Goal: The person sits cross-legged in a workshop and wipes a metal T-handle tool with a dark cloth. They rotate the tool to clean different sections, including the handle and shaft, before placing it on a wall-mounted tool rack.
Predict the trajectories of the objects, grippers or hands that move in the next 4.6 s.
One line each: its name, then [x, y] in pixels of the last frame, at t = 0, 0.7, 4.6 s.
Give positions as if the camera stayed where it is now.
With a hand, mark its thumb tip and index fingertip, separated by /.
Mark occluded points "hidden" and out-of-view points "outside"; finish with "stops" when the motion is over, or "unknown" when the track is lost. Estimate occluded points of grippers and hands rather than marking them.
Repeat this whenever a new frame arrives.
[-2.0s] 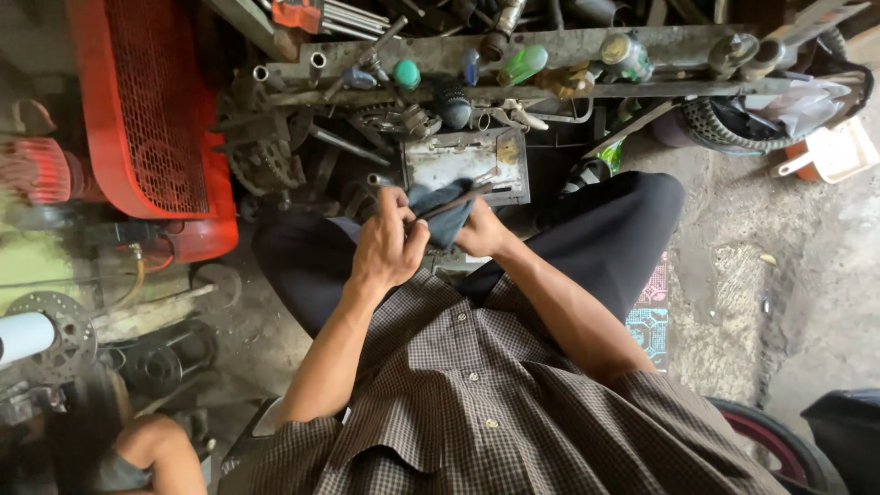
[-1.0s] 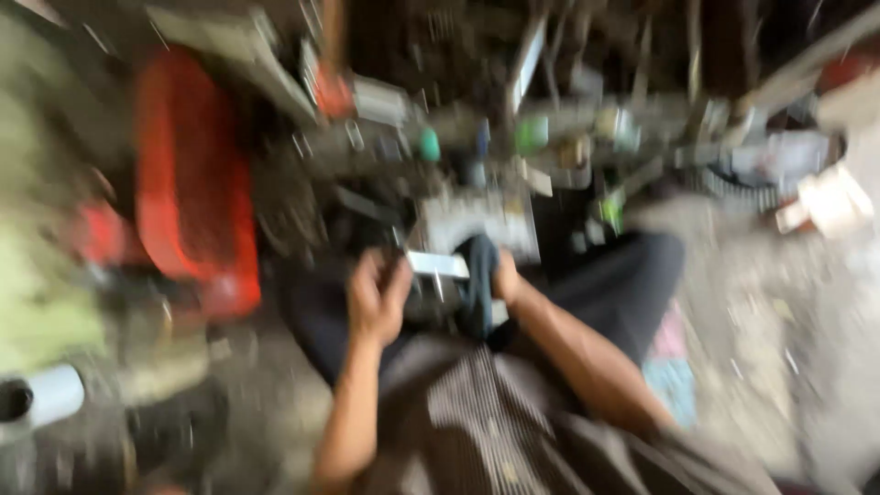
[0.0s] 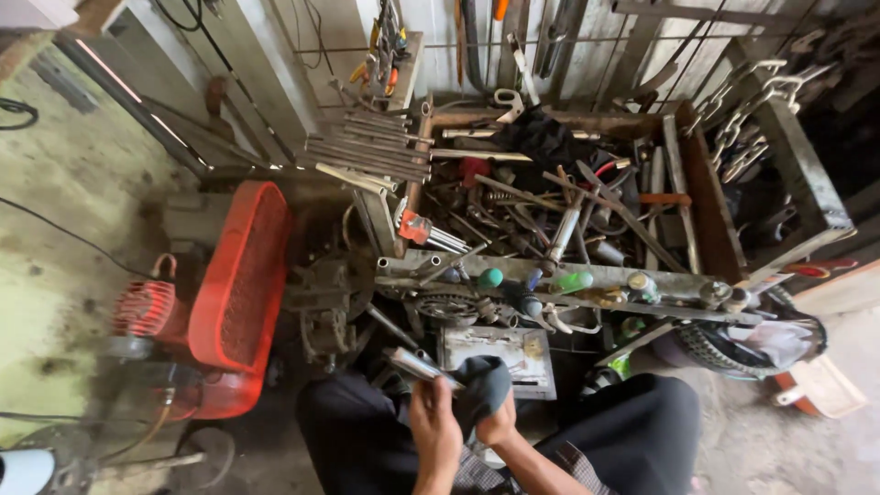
dark blue-grey cloth: [480, 388] [542, 384] hidden
T-handle tool with thick chrome shaft: [428, 371] [347, 291] outside
left hand: [441, 381]/[444, 380] [337, 316]/[373, 294] outside
right hand: [480, 387]/[471, 371] [554, 371]/[537, 367] unknown

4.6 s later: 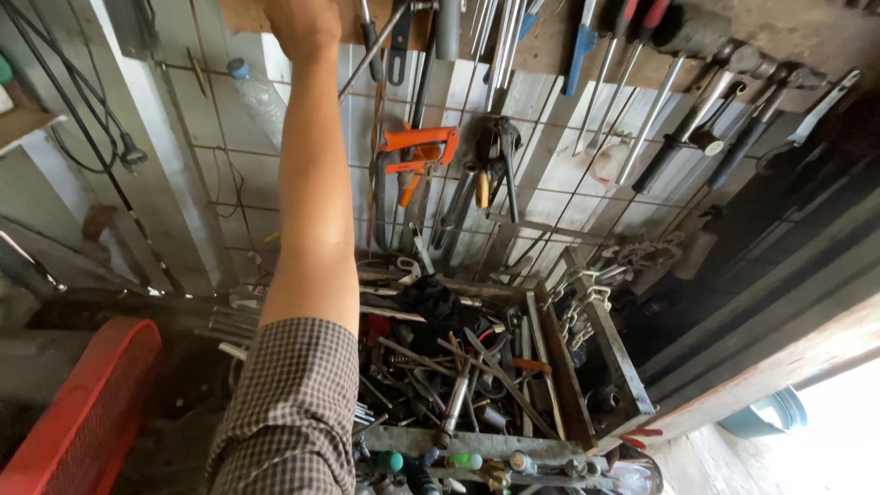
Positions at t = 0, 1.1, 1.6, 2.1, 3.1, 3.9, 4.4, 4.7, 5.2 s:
T-handle tool with thick chrome shaft: [377, 44] hidden [363, 60] hidden hidden hidden hidden hidden hidden
small dark metal socket: hidden hidden hidden [444, 402] [405, 491] hidden hidden hidden hidden

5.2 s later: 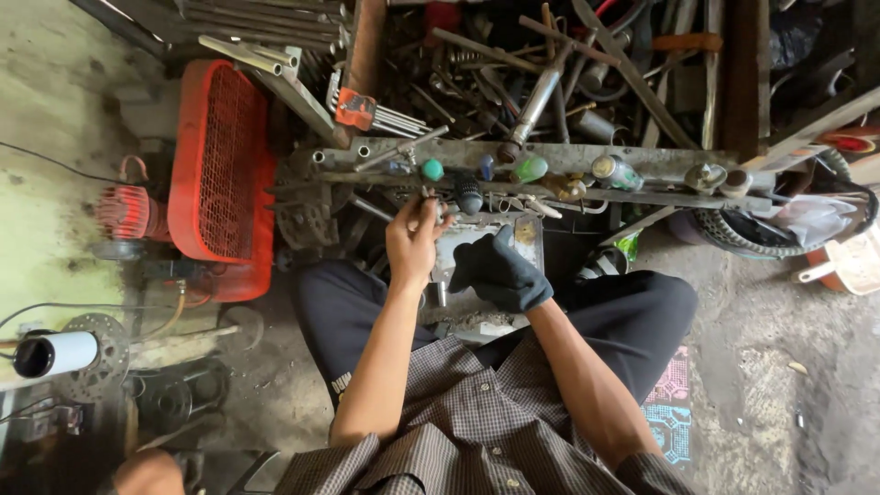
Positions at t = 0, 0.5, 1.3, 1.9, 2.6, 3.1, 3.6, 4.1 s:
dark blue-grey cloth: [499, 271] [497, 274] [475, 300] [482, 316] [488, 291] [474, 292] [474, 297] [492, 278]
slim T-handle socket wrench: [406, 153] [394, 237] [431, 297] [436, 285] [453, 257] [426, 265] [425, 262] [418, 262]
left hand: [430, 204]/[435, 195] [404, 274]/[403, 253] [431, 316]/[425, 302] [418, 303]/[423, 289] [448, 272]/[444, 268] [435, 268]/[435, 264] [439, 277]/[434, 268] [422, 273]/[427, 275]
right hand: [496, 249]/[478, 243] [453, 280]/[465, 251] [457, 293]/[453, 280] [466, 284]/[468, 271] [457, 277]/[469, 266] [453, 289]/[450, 279] [444, 294]/[439, 275] [432, 308]/[429, 302]

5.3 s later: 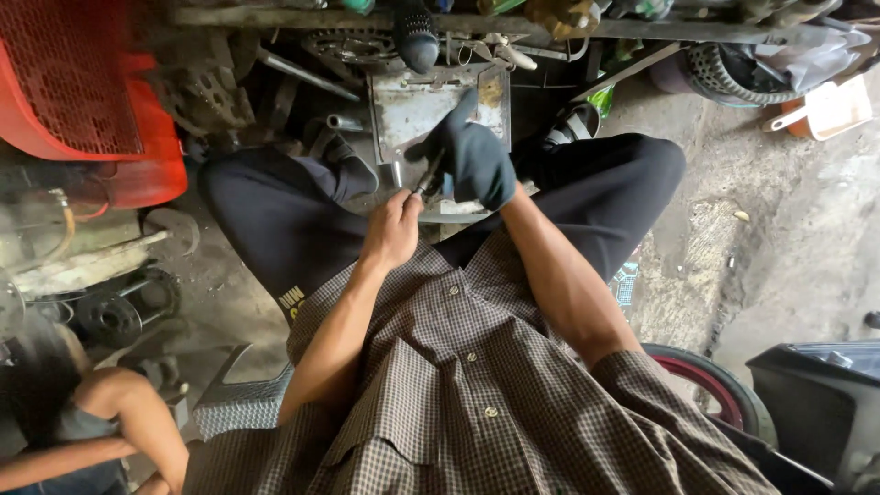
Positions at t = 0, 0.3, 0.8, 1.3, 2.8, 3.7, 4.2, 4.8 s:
dark blue-grey cloth: [467, 155] [474, 147] [451, 166] [450, 172] [444, 190] [448, 159] [488, 138] [463, 161]
slim T-handle socket wrench: [425, 183] [428, 177] [403, 164] [405, 159] [382, 163] [397, 152] [381, 155] [411, 157]
left hand: [416, 195]/[418, 208] [417, 186]/[416, 207] [384, 176]/[383, 205] [388, 174]/[393, 204] [389, 169]/[387, 185] [399, 165]/[394, 176] [365, 164]/[375, 179] [414, 168]/[410, 174]
right hand: [431, 171]/[422, 149] [446, 139]/[456, 118] [456, 123]/[463, 95] [434, 154]/[432, 138] [408, 176]/[405, 166] [420, 163]/[410, 143] [421, 157]/[422, 135] [437, 151]/[438, 130]

